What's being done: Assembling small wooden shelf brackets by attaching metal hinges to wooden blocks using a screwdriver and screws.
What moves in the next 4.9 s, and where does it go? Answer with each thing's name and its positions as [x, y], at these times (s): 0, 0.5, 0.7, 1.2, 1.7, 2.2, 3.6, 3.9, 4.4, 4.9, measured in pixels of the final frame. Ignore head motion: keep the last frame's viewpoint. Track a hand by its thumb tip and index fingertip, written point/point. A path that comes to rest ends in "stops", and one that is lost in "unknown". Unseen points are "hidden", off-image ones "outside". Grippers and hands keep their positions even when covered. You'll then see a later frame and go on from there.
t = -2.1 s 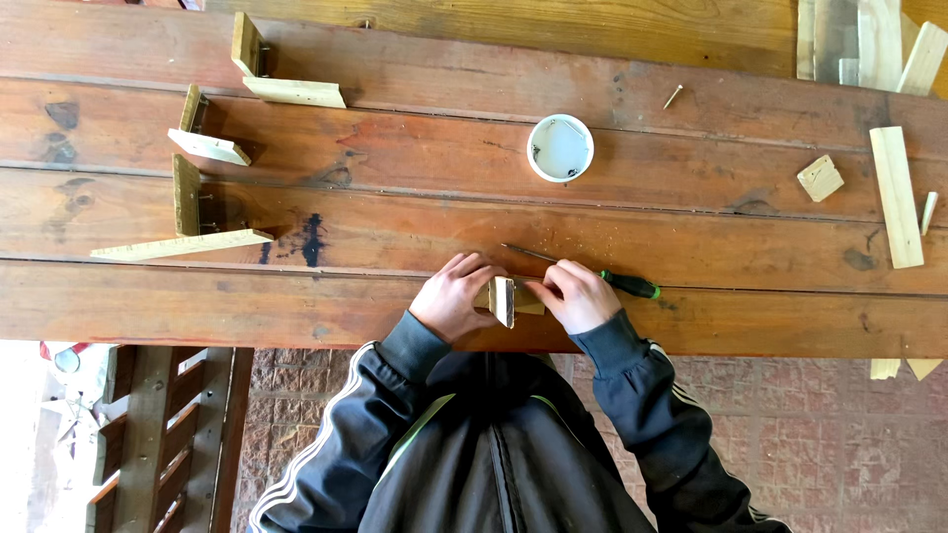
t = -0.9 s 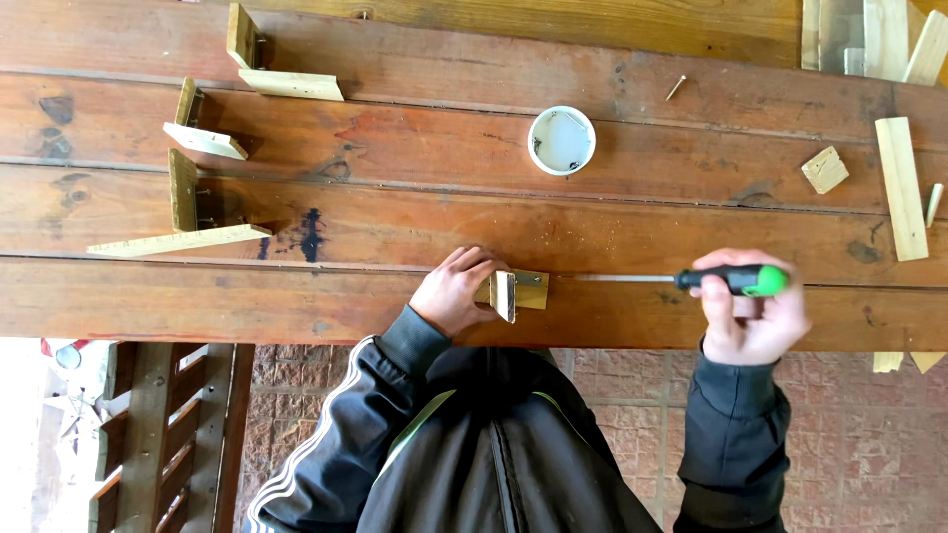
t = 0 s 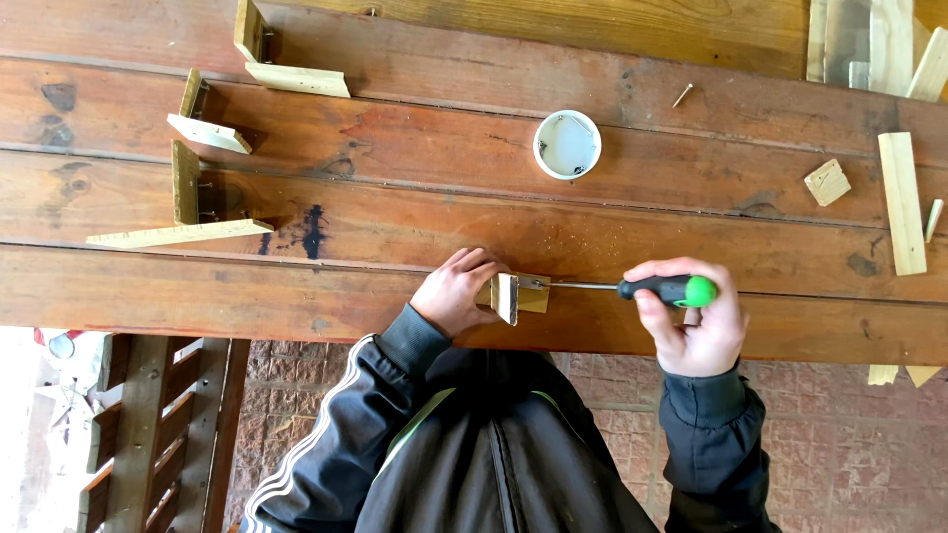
screwdriver with black and green handle: [625, 289] [584, 317] [601, 304] [612, 297] [601, 311] [616, 316] [624, 302] [694, 283] [644, 282] [642, 279]
left hand: [494, 319]/[498, 278] [496, 319]/[499, 278] [494, 320]/[496, 279] [495, 318]/[497, 278] [496, 321]/[497, 278] [496, 320]/[500, 278] [493, 321]/[499, 277] [494, 319]/[503, 277] [480, 325]/[489, 248] [494, 322]/[499, 273]
right hand: [632, 280]/[654, 265] [606, 348]/[589, 313] [592, 331]/[618, 299] [656, 319]/[636, 282] [619, 333]/[626, 303] [613, 339]/[639, 288] [602, 306]/[628, 307] [767, 256]/[755, 277] [654, 300]/[668, 293] [511, 312]/[524, 283]

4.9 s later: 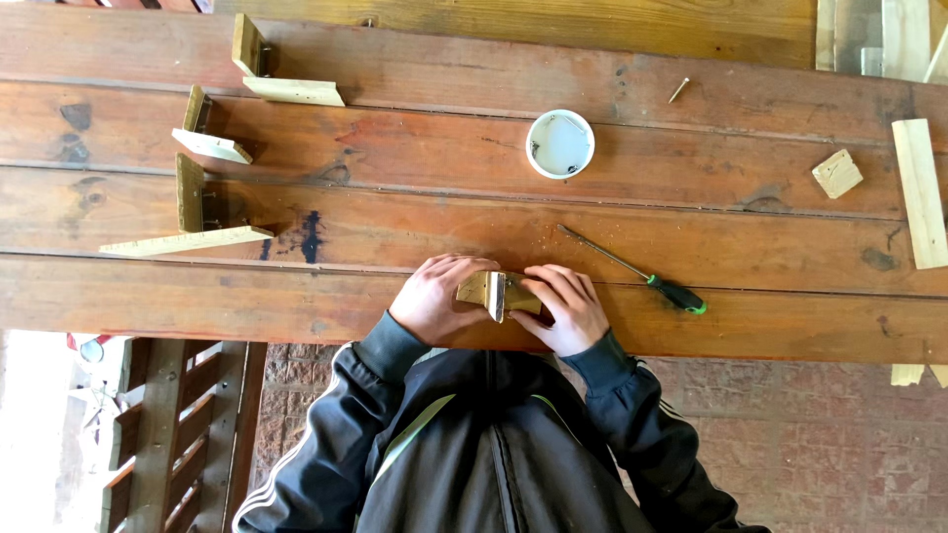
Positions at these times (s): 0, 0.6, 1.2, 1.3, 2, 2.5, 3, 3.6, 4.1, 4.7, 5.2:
T-shaped wooden bracket with metal hinge: [498, 293] [484, 295] [429, 308] [422, 306] [406, 299] [343, 267] [299, 204] [326, 199] [325, 186] [311, 205] [311, 205]
left hand: [489, 322]/[493, 273] [489, 325]/[481, 272] [455, 333]/[435, 289] [446, 328]/[433, 301] [439, 321]/[419, 301] [381, 271]/[362, 263] [329, 217]/[321, 226] [335, 205]/[324, 201] [333, 193]/[321, 191] [418, 243]/[428, 228] [545, 296]/[529, 294]
right hand: [506, 312]/[517, 283] [501, 316]/[507, 293] [468, 336]/[469, 304] [461, 329]/[459, 301] [451, 325]/[453, 292] [399, 290]/[397, 260] [351, 233]/[358, 210] [368, 230]/[366, 201] [371, 223]/[368, 202] [435, 234]/[430, 204] [571, 285]/[567, 273]

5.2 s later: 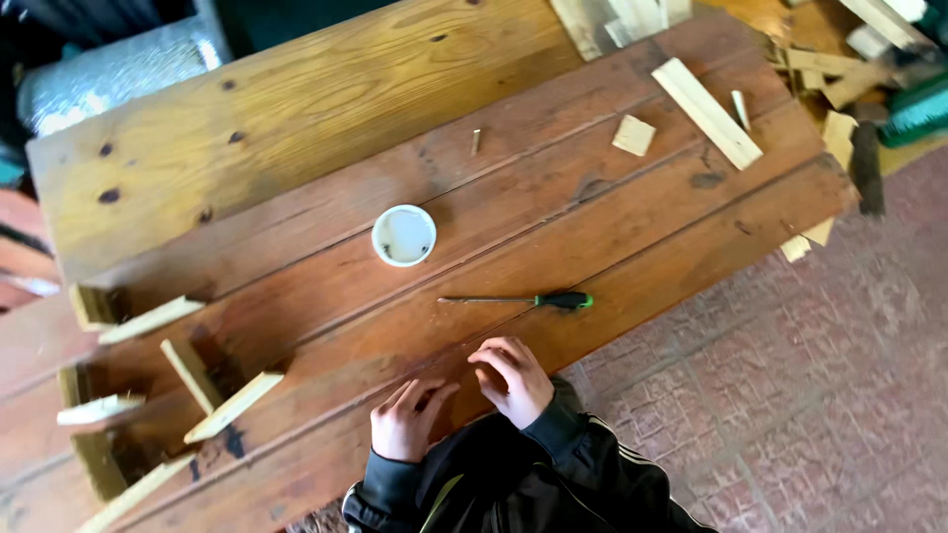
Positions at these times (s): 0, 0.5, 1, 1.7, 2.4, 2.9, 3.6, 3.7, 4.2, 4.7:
T-shaped wooden bracket with metal hinge: [212, 400] [212, 400] [212, 400] [212, 400] [212, 400] [229, 338] [329, 356] [364, 355] [429, 361] [435, 376]
left hand: [458, 385]/[443, 387] [450, 384]/[438, 413] [464, 393]/[449, 437] [429, 391]/[441, 389] [278, 350]/[283, 383] [244, 329]/[216, 319] [371, 363]/[348, 329] [404, 370]/[384, 351] [445, 388]/[427, 354] [449, 396]/[431, 360]
right hand: [477, 371]/[468, 361] [496, 371]/[489, 364] [497, 383]/[492, 377] [473, 391]/[463, 385] [343, 378]/[332, 342] [285, 355]/[279, 339] [369, 360]/[372, 345] [408, 358]/[408, 344] [454, 366]/[453, 357] [456, 388]/[451, 359]

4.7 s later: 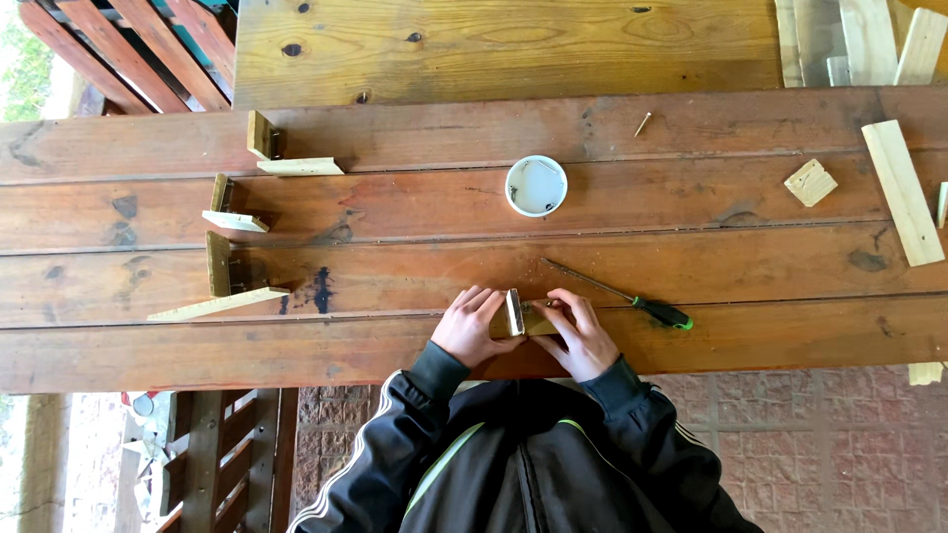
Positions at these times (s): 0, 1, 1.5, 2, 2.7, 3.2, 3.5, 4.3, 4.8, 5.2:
screwdriver with black and green handle: [628, 298] [628, 300] [700, 310] [589, 307] [558, 302] [550, 303] [546, 287] [548, 289] [556, 286] [566, 287]
right hand: [531, 331]/[532, 302] [628, 327]/[643, 293] [725, 305]/[748, 278] [592, 304]/[607, 277] [548, 307]/[564, 269] [535, 311]/[549, 267] [553, 292]/[551, 253] [540, 283]/[550, 248] [554, 286]/[542, 250] [569, 285]/[577, 244]

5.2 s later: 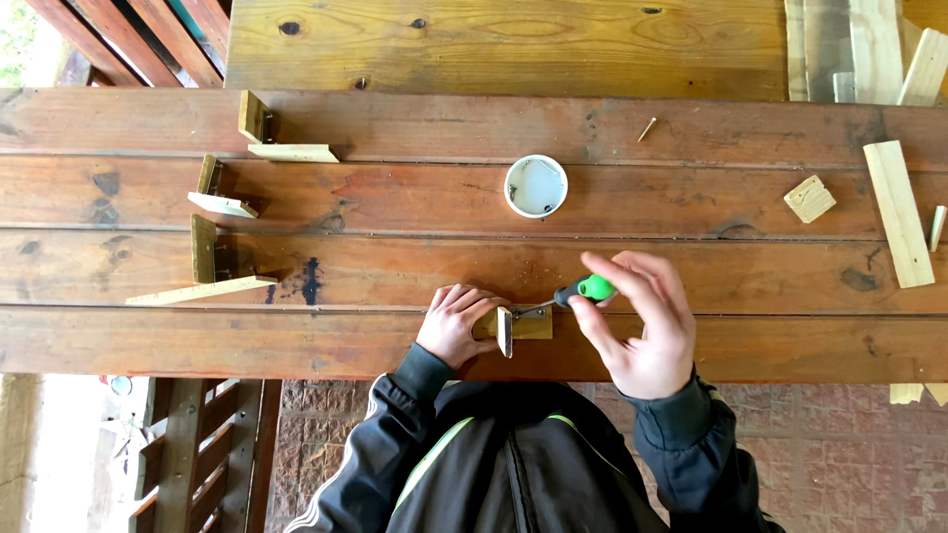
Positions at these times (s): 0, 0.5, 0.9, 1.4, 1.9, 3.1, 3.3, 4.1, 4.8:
screwdriver with black and green handle: [563, 296] [550, 295] [574, 302] [582, 288] [603, 300] [585, 303] [585, 303] [585, 303] [664, 328]
small dark screw: hidden hidden hidden hidden [518, 311] [528, 286] [548, 212] hidden hidden
right hand: [567, 293]/[577, 252] [552, 295]/[552, 262] [580, 294]/[598, 262] [604, 296]/[604, 252] [623, 306]/[612, 279] [529, 293]/[531, 291] [544, 218]/[551, 219] [604, 318]/[619, 286] [688, 331]/[726, 311]

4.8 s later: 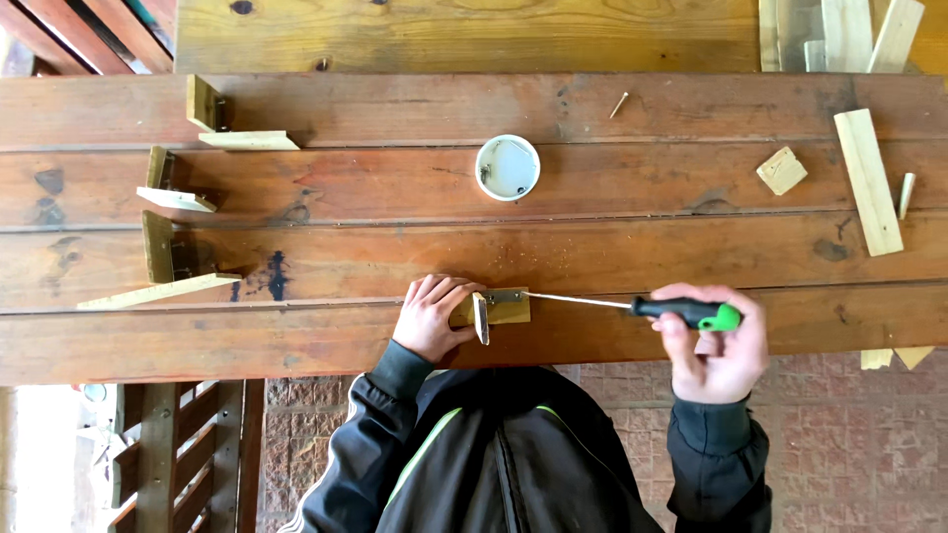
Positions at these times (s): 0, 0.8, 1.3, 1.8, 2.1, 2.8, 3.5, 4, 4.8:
screwdriver with black and green handle: [637, 306] [579, 317] [572, 310] [557, 305] [549, 309] [553, 316] [564, 315] stops
right hand: [661, 309]/[699, 286] [585, 319]/[603, 301] [574, 308]/[595, 294] [576, 324]/[564, 284] [561, 320]/[580, 270] [574, 339]/[569, 303] [566, 312]/[584, 283] [554, 318]/[570, 287] [590, 333]/[610, 316]

